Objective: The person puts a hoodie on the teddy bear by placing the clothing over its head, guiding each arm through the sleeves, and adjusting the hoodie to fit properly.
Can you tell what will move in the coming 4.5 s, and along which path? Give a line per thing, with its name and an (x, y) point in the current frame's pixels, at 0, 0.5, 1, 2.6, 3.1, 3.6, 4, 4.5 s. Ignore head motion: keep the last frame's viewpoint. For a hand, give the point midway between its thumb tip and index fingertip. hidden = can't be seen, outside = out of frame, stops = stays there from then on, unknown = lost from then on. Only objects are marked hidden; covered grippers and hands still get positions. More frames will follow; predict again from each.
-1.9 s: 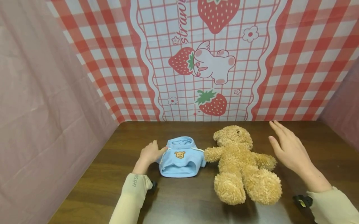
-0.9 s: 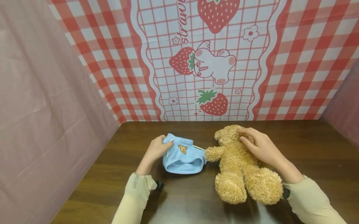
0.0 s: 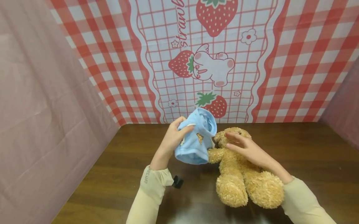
light blue toy hoodie: (196, 137) (206, 133) (220, 129) (235, 136) (225, 140) (215, 145) stops
tan teddy bear: (240, 166) (240, 166) (240, 166) (240, 166) (226, 175) (218, 180) stops
left hand: (193, 128) (199, 123) (201, 121) (220, 131) (212, 133) (202, 140) (195, 140) (205, 150)
right hand: (229, 138) (226, 138) (240, 129) unknown

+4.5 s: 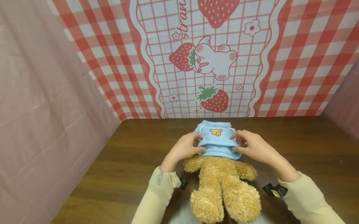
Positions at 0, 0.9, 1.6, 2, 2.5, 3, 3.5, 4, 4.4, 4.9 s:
light blue toy hoodie: (217, 139) (216, 135) (222, 123) (218, 112) (217, 126) (219, 130) (219, 131) (218, 131) (220, 130) (217, 128)
tan teddy bear: (219, 174) (219, 174) (219, 174) (219, 174) (212, 171) (213, 171) (216, 171) (225, 169) (226, 166) (222, 166)
left hand: (207, 144) (204, 140) (209, 123) (207, 117) (204, 131) (210, 138) (213, 139) (215, 138) (216, 141) (213, 136)
right hand: (234, 145) (235, 142) (238, 122) (235, 117) (233, 134) (233, 142) (228, 146) (230, 145) (231, 144) (227, 137)

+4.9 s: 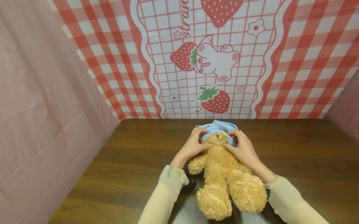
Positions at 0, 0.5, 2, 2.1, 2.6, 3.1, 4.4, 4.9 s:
left hand: (214, 138) (213, 144) (209, 143) (208, 145) (213, 138) (211, 138) (205, 134) (204, 132)
right hand: (228, 139) (226, 144) (234, 139) (235, 138) (234, 135) (230, 134) (231, 136) (231, 138)

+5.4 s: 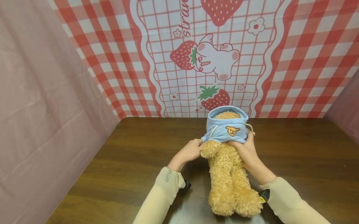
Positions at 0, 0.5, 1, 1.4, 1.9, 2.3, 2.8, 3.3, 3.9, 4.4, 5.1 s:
light blue toy hoodie: (227, 129) (218, 132) (213, 133) (211, 130) (212, 134) (213, 134) (216, 135) (219, 136) (224, 133) (224, 129) (224, 129)
tan teddy bear: (227, 162) (223, 164) (217, 167) (213, 163) (214, 165) (213, 167) (215, 167) (217, 169) (235, 170) (233, 168) (228, 165)
left hand: (208, 146) (196, 129) (210, 131) (207, 127) (207, 129) (208, 131) (211, 131) (215, 133) (209, 133) (204, 136) (208, 130)
right hand: (238, 132) (230, 133) (226, 138) (227, 140) (230, 145) (229, 134) (233, 135) (234, 137) (241, 133) stops

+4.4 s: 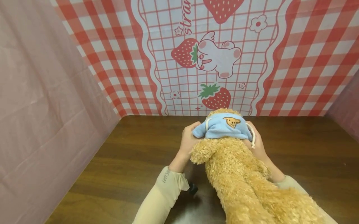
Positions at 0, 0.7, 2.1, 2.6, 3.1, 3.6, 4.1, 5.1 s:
light blue toy hoodie: (225, 127) (226, 127) (215, 147) (211, 145) (206, 146) (217, 157) (226, 145) (228, 147)
tan teddy bear: (234, 166) (229, 163) (222, 173) (219, 172) (215, 171) (220, 180) (224, 171) (223, 171)
left hand: (205, 134) (210, 128) (217, 126) (208, 121) (205, 122) (219, 132) (224, 133) (219, 138)
right hand: (244, 129) (242, 129) (227, 140) (224, 146) (222, 145) (224, 136) (235, 129) (240, 128)

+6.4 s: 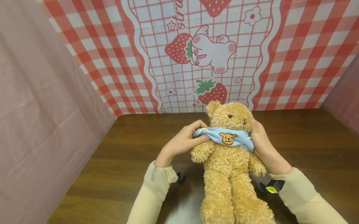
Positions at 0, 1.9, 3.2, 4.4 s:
light blue toy hoodie: (226, 138) (225, 140) (223, 138) (216, 137)
tan teddy bear: (229, 162) (225, 163) (228, 161) (216, 156)
left hand: (211, 134) (213, 141) (213, 141) (205, 138)

